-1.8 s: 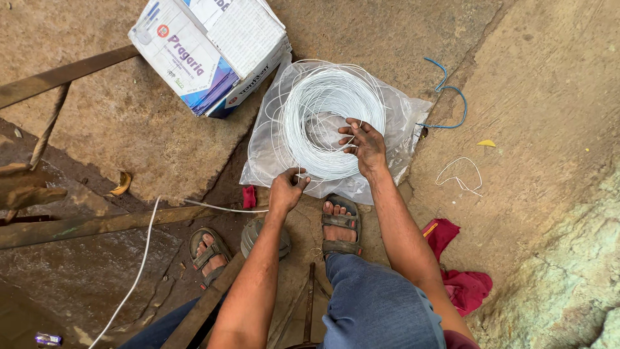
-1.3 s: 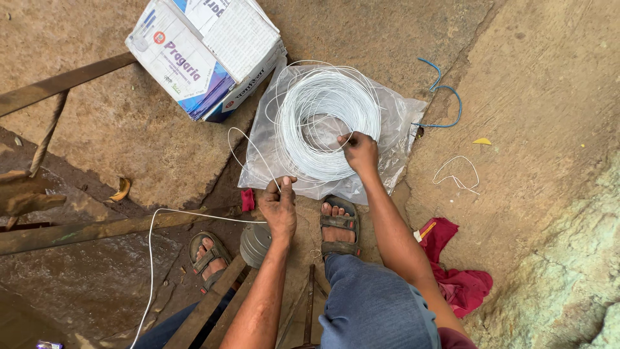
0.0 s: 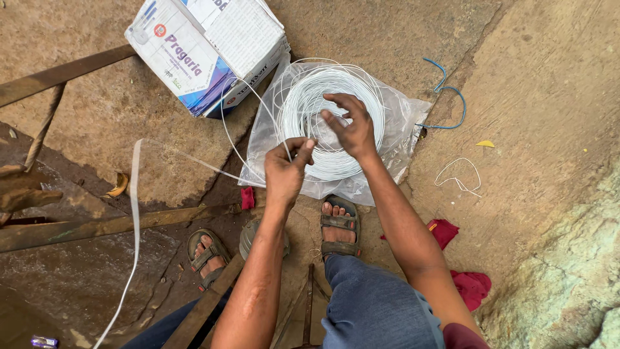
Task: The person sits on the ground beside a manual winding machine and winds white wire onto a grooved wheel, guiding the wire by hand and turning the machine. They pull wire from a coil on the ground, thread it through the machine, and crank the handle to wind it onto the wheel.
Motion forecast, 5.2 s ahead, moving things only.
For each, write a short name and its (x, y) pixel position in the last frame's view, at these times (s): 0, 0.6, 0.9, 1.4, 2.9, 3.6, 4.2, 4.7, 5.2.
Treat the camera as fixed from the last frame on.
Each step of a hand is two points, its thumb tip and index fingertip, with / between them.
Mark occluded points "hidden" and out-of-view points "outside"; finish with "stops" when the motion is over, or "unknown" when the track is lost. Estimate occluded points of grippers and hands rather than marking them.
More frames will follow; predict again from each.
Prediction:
white wire strand: (288, 152) (253, 169) (277, 165) (285, 149) (321, 142) (315, 135) (316, 139) (300, 120) (312, 131)
left hand: (314, 144)/(315, 143) (270, 159)/(266, 158) (294, 163)/(279, 151) (317, 143)/(312, 127) (319, 136)/(333, 121) (318, 124)/(305, 94) (314, 125)/(318, 97) (315, 128)/(322, 121) (308, 125)/(315, 106)
right hand: (318, 119)/(321, 105) (330, 134)/(330, 132) (336, 136)/(336, 132) (351, 127)/(355, 122) (332, 164)/(324, 141) (319, 142)/(321, 142) (319, 150)/(317, 150) (344, 102)/(340, 83) (315, 142)/(314, 135)

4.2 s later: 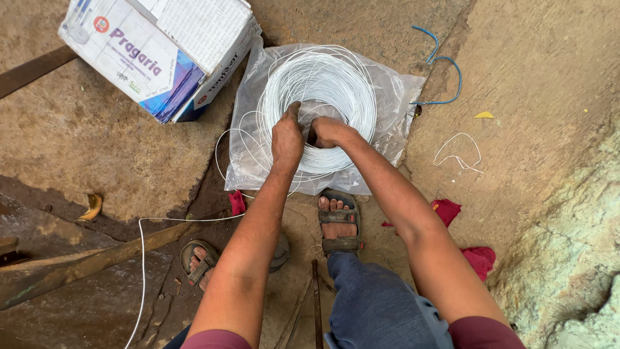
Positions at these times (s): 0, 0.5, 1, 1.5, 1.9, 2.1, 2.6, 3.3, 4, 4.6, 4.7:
winding arm with grooved wheels: (278, 254) (278, 254) (278, 254) (278, 254) (278, 254) (278, 254) (278, 254) outside outside outside outside
small red cloth piece: (237, 203) (237, 203) (237, 203) (237, 203) (237, 203) (237, 203) (237, 203) (256, 173) (257, 167) (269, 117) (281, 114)
white wire strand: (305, 131) (285, 112) (300, 123) (305, 118) (274, 202) (254, 216) (254, 216) (250, 183) (253, 179) (213, 181) (220, 228)
left hand: (301, 115)/(302, 84) (302, 118)/(309, 109) (295, 116)/(300, 94) (299, 119)/(299, 100) (311, 165)/(299, 156) (337, 207)/(326, 194) outside outside outside outside outside
right hand: (309, 140)/(307, 139) (331, 85)/(324, 65) (304, 132)/(302, 123) (315, 121)/(315, 115) (330, 124)/(336, 113) (367, 176)/(370, 165) (435, 202)/(436, 194) (257, 171)/(257, 164) (255, 161)/(254, 152) (293, 90)/(271, 95) (318, 77)/(280, 93)

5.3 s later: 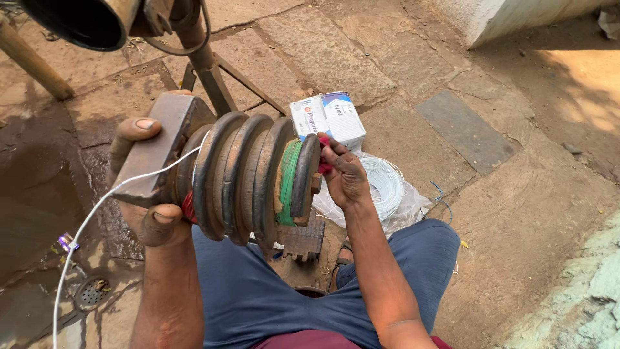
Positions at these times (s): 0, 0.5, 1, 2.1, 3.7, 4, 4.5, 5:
winding arm with grooved wheels: (237, 179) (221, 191) (225, 188) (248, 141) (272, 142) (253, 145) (249, 129) (274, 142)
small red cloth piece: (325, 155) (293, 141) hidden hidden hidden hidden (313, 262) hidden
white wire strand: (145, 176) (129, 185) (132, 185) (285, 180) hidden (272, 150) (278, 160) (287, 148)
left hand: (171, 211)/(148, 131) (143, 222)/(131, 146) (144, 219)/(127, 145) (212, 141)/(154, 94) (220, 139)/(199, 71) (185, 147)/(166, 84) (199, 102)/(165, 64) (233, 128)/(209, 71)
right hand: (328, 150)/(324, 137) (295, 145)/(286, 133) (271, 157)/(265, 148) (301, 199)/(303, 195) unknown

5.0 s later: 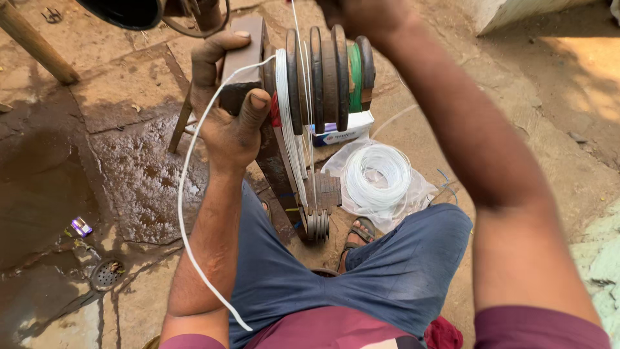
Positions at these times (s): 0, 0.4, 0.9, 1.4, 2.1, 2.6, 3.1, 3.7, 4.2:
winding arm with grooved wheels: (295, 121) (290, 103) (292, 111) (311, 122) (303, 103) (304, 114) (313, 118) (289, 103) (309, 111)
small red cloth piece: hidden hidden hidden (319, 35) (327, 39) (332, 42) (326, 145) (322, 221) hidden
white wire strand: (298, 133) (301, 128) (302, 139) (322, 123) (322, 114) (315, 125) (331, 118) (301, 125) hidden
left hand: (264, 101)/(238, 44) (249, 79)/(225, 30) (247, 75)/(211, 22) (281, 109)/(261, 47) (281, 68)/(253, 28) (267, 109)/(245, 50) (283, 117)/(261, 59) (247, 78)/(225, 33) (281, 86)/(260, 41)

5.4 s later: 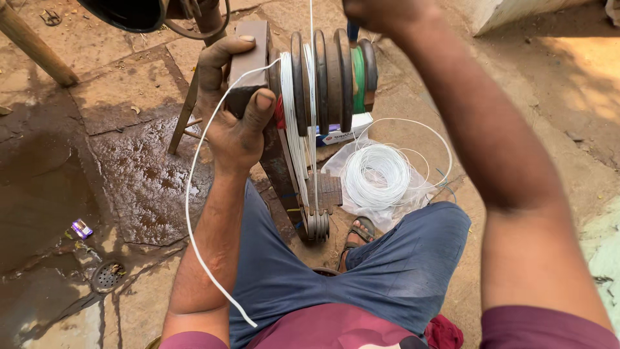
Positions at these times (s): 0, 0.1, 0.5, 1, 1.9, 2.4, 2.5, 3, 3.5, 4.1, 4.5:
winding arm with grooved wheels: (300, 121) (298, 129) (292, 110) (304, 118) (293, 102) (301, 130) (297, 131) (300, 107) (305, 123) (299, 106) (308, 123)
small red cloth piece: hidden hidden (330, 233) (331, 235) (331, 239) (329, 239) (329, 239) (327, 238) (328, 236) (331, 234) (317, 4)
white wire strand: (313, 121) (311, 131) (305, 126) (306, 124) (307, 116) (316, 134) (312, 137) (315, 115) (319, 129) (316, 112) (324, 119)
left hand: (267, 100)/(244, 50) (260, 116)/(239, 57) (253, 94)/(228, 42) (278, 98)/(253, 52) (260, 76)/(229, 33) (267, 118)/(246, 64) (257, 124)/(235, 63) (269, 78)/(241, 34) (273, 114)/(253, 57) (272, 75)/(245, 33) (283, 104)/(259, 55)
right hand: (347, 14)/(348, 16) (318, 69)/(310, 56) (331, 233)/(327, 228) unknown

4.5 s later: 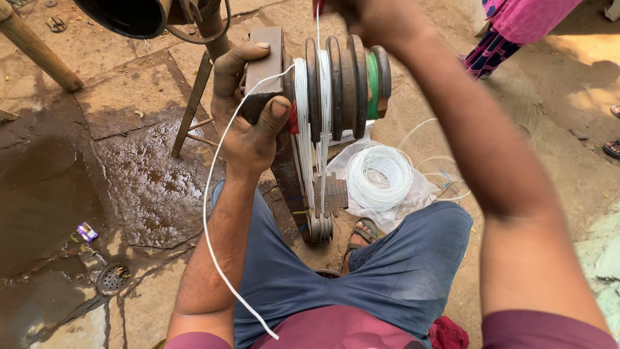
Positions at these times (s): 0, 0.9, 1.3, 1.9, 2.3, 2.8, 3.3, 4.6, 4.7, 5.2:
winding arm with grooved wheels: (310, 126) (304, 110) (301, 115) (309, 124) (292, 130) (295, 108) (299, 134) (308, 134) (308, 137) (298, 109)
small red cloth piece: (318, 7) (342, 23) (367, 40) (317, 14) (325, 131) (332, 239) hidden (312, 14) (316, 60) (329, 235)
white wire strand: (325, 121) (318, 110) (321, 113) (328, 120) (311, 141) (313, 114) (317, 131) (324, 126) (325, 136) (310, 123)
left hand: (284, 108)/(261, 59) (280, 75)/(251, 36) (290, 79)/(260, 41) (282, 108)/(259, 57) (254, 126)/(232, 66) (267, 79)/(238, 40) (262, 123)/(244, 67) (276, 122)/(255, 66) (273, 131)/(253, 73) (261, 86)/(233, 36)
right hand: (339, 17)/(334, 18) (339, 163)/(334, 148) (346, 64)/(328, 44) (352, 15)/(330, 8) (322, 156)/(313, 148) (354, 246)/(334, 233) (315, 65)/(319, 51) (337, 21)/(329, 12) (331, 91)/(324, 70) (341, 245)/(333, 233)

